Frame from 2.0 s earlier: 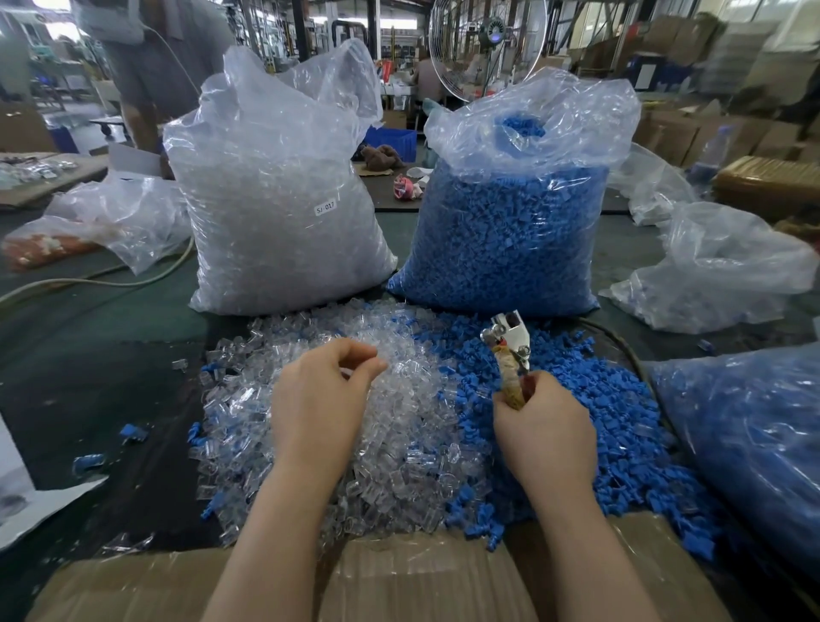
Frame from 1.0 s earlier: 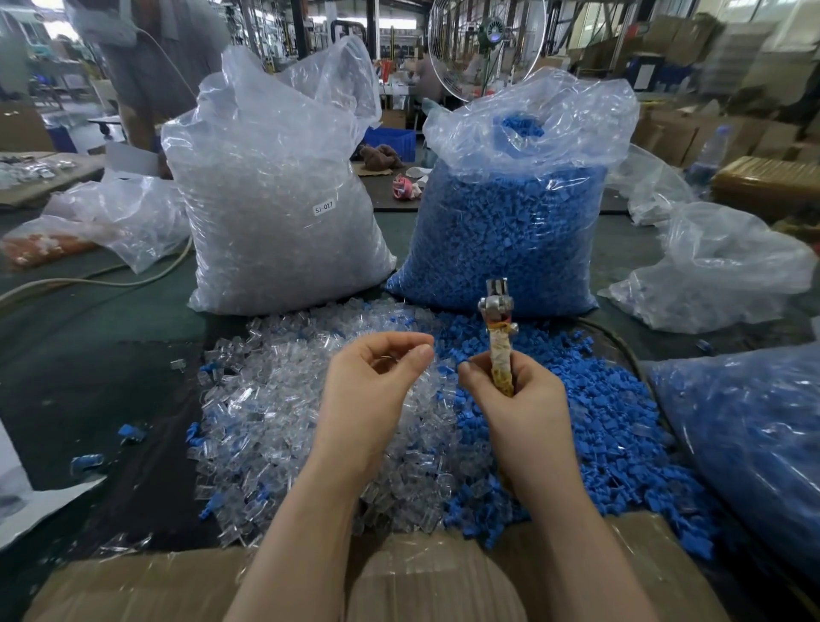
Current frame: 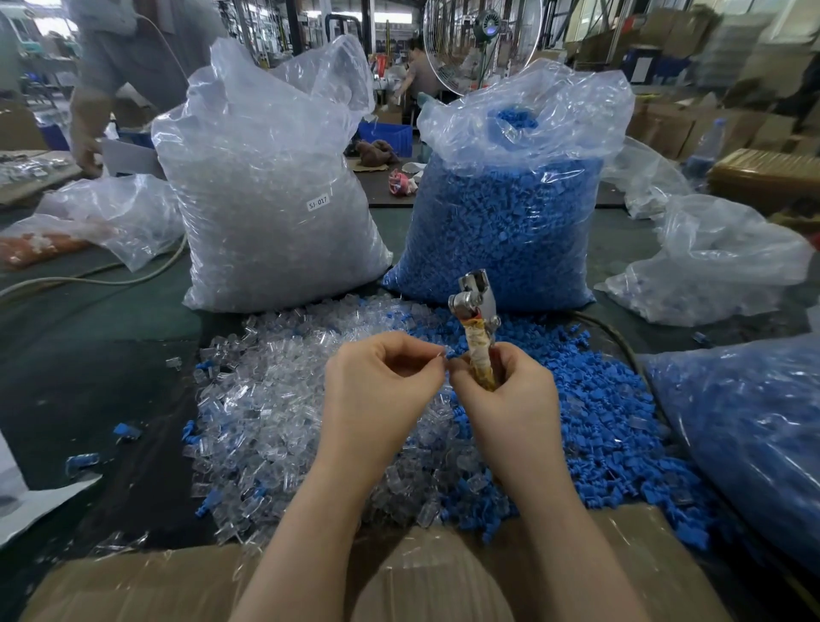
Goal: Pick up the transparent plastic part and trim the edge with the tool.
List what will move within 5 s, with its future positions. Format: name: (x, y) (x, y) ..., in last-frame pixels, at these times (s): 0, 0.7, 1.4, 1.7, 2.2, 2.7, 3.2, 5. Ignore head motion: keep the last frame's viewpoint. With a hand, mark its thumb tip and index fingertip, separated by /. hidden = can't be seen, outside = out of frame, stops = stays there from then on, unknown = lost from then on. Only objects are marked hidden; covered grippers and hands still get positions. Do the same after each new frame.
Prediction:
metal pliers with taped handles: (477, 324) (480, 323) (481, 324) (487, 320) (478, 325) (450, 360) (445, 363) (504, 363)
small transparent plastic part: (443, 353) (443, 353) (446, 355) (432, 350) (434, 348) (414, 335) (412, 335) hidden
left hand: (440, 362)/(451, 351) (440, 363)/(443, 353) (443, 356)/(440, 354) (427, 345)/(424, 346) (427, 345)/(425, 344) (404, 331)/(404, 334) (408, 334)/(408, 336) (194, 365)/(191, 353)
right hand: (451, 364)/(461, 379) (449, 358)/(447, 368) (449, 357)/(446, 367) (452, 353)/(447, 366) (442, 361)/(441, 374) (435, 419)/(431, 413) (438, 428)/(435, 416) (502, 400)/(521, 399)

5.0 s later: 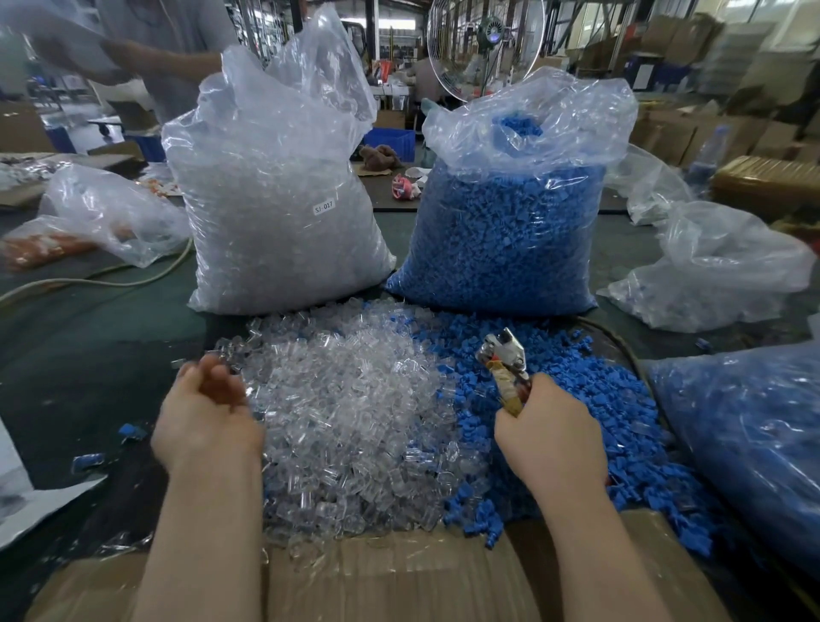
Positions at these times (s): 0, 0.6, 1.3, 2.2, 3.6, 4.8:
metal pliers with taped handles: (507, 367) (509, 376) (512, 372) (492, 339) (513, 332) (495, 329)
small transparent plastic part: hidden hidden (406, 368) (438, 357) (453, 352) (453, 349)
left hand: (200, 367)/(198, 354) (410, 378)/(400, 369) (409, 360)/(408, 352) (445, 372)/(441, 342) (457, 359)/(453, 352) (452, 358)/(452, 349)
right hand: (505, 404)/(524, 403) (515, 405)/(532, 409) (518, 400)/(532, 410) (450, 364)/(446, 359) (466, 353)/(469, 356) (458, 353)/(457, 361)

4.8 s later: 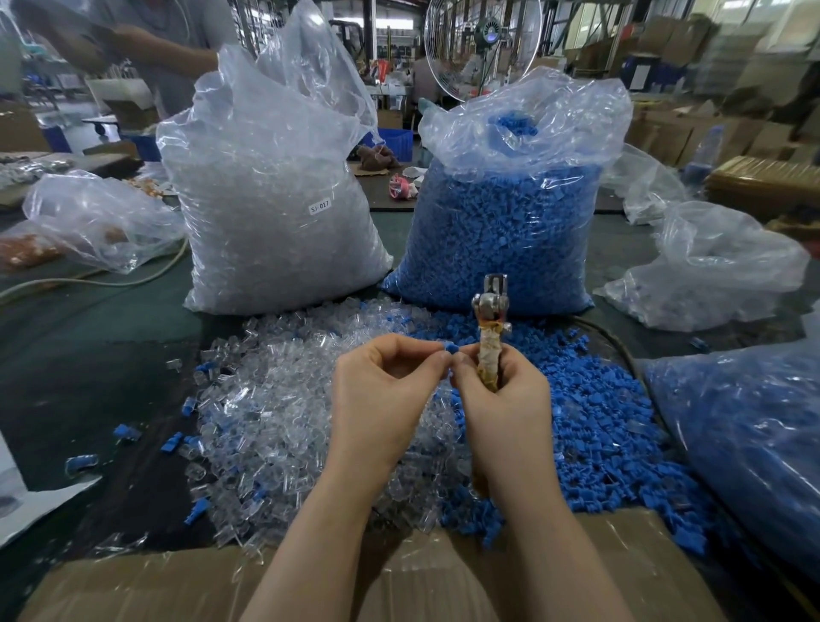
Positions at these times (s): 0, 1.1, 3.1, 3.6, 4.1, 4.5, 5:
metal pliers with taped handles: (491, 328) (459, 367) (491, 373) (505, 386) (507, 370) (502, 355) (501, 339)
small transparent plastic part: (448, 349) (427, 342) hidden (175, 395) stops
small transparent plastic part: hidden hidden hidden hidden (383, 377) (388, 355) (408, 342)
left hand: (447, 357)/(448, 348) (420, 345)/(418, 345) unknown
right hand: (454, 352)/(453, 360) (445, 422)/(437, 411) (490, 411)/(501, 412) (510, 417)/(525, 405) (505, 401)/(521, 397) (487, 387)/(491, 391) (463, 370)/(470, 367)

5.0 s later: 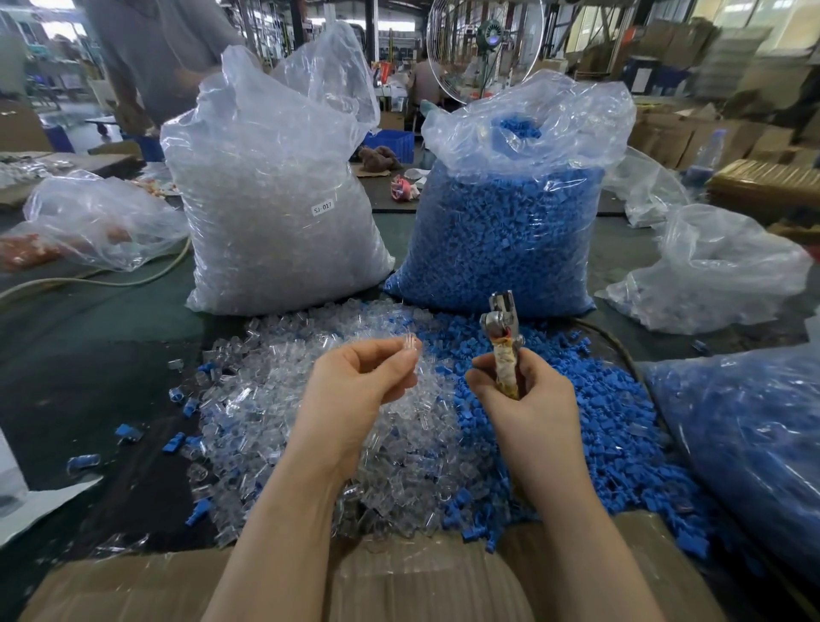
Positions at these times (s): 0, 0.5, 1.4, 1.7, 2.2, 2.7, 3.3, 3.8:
metal pliers with taped handles: (504, 341) (497, 335) (485, 338) (483, 337) (488, 339) (470, 359) (492, 337) (458, 369)
small transparent plastic part: (411, 344) (432, 352) (456, 359) (453, 355) (441, 347) (431, 345) (454, 359) (427, 343)
left hand: (417, 356)/(416, 348) (432, 360)/(425, 353) (457, 368)/(458, 351) (459, 365)/(455, 352) (439, 353)/(436, 343) (429, 352)/(425, 341) (458, 363)/(456, 353) (419, 349)/(419, 339)
right hand: (466, 372)/(473, 369) (455, 369)/(459, 361) (461, 369)/(462, 373) (462, 377)/(455, 369) (454, 377)/(454, 371) (443, 400)/(447, 397) (460, 361)/(464, 383) (433, 413)/(442, 412)

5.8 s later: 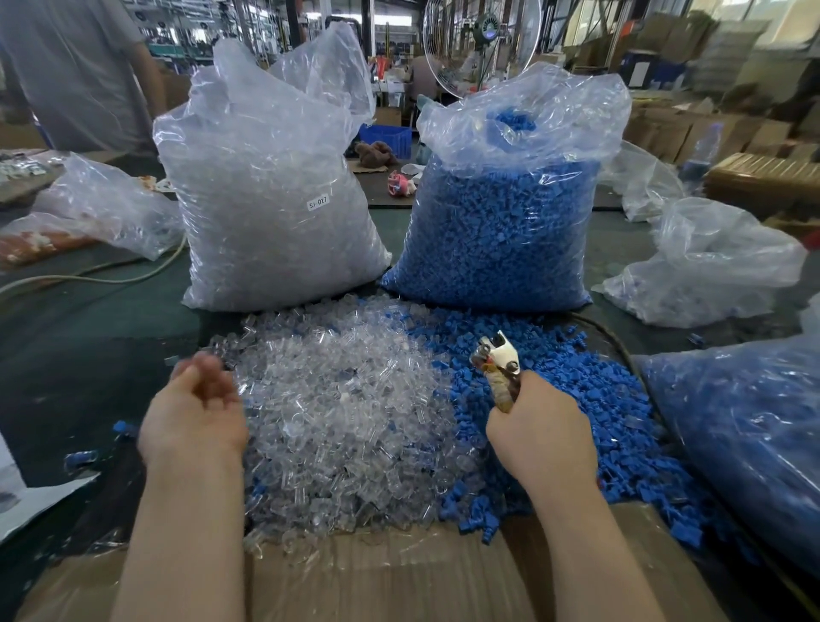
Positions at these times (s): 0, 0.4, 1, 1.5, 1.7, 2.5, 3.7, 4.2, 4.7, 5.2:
metal pliers with taped handles: (500, 368) (503, 383) (502, 373) (504, 359) (505, 353) (513, 336) (495, 337) (497, 335) (489, 332) (476, 343)
small transparent plastic part: hidden hidden (394, 376) (406, 398) (402, 385) (410, 355) (441, 356) (457, 351) (452, 349) (437, 339)
left hand: (203, 363)/(195, 354) (395, 400)/(390, 360) (396, 367)/(392, 373) (416, 401)/(407, 396) (412, 386)/(408, 377) (418, 371)/(413, 343) (445, 364)/(433, 353) (459, 357)/(452, 345) (453, 350)/(449, 345) (429, 343)/(433, 339)
right hand: (502, 400)/(513, 403) (509, 410)/(521, 408) (508, 392)/(523, 411) (494, 385)/(510, 395) (492, 377)/(506, 385) (483, 360)/(478, 355) (457, 353)/(466, 363) (462, 352)/(470, 363) (458, 357)/(457, 368) (444, 377)/(447, 381)

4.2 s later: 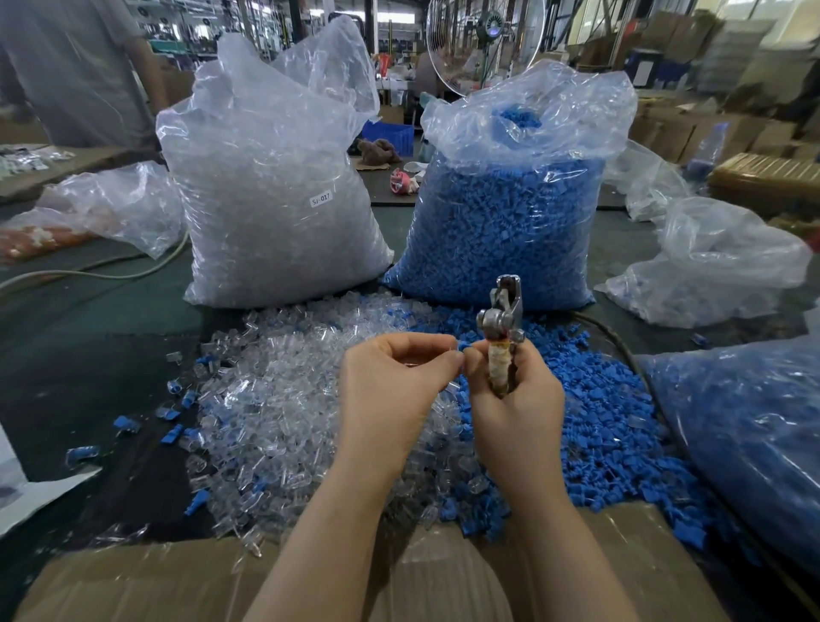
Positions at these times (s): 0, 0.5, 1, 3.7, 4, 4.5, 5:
metal pliers with taped handles: (501, 333) (492, 331) (480, 341) (506, 380) (503, 383) (506, 363) (501, 341)
small transparent plastic part: (460, 349) (455, 347) (440, 337) hidden (171, 406) stops
small transparent plastic part: hidden hidden hidden hidden hidden (384, 379) (420, 357)
left hand: (462, 355)/(455, 343) (456, 348)/(452, 343) (432, 340)/(436, 336) (221, 342)/(217, 334) (390, 390)/(373, 364) (385, 369)/(389, 377) (407, 352)/(413, 345)
right hand: (465, 350)/(473, 361) (461, 355)/(460, 366) (446, 375)/(449, 379) (510, 405)/(523, 405) (508, 403)/(520, 409) (497, 381)/(514, 398) (472, 371)/(473, 365)

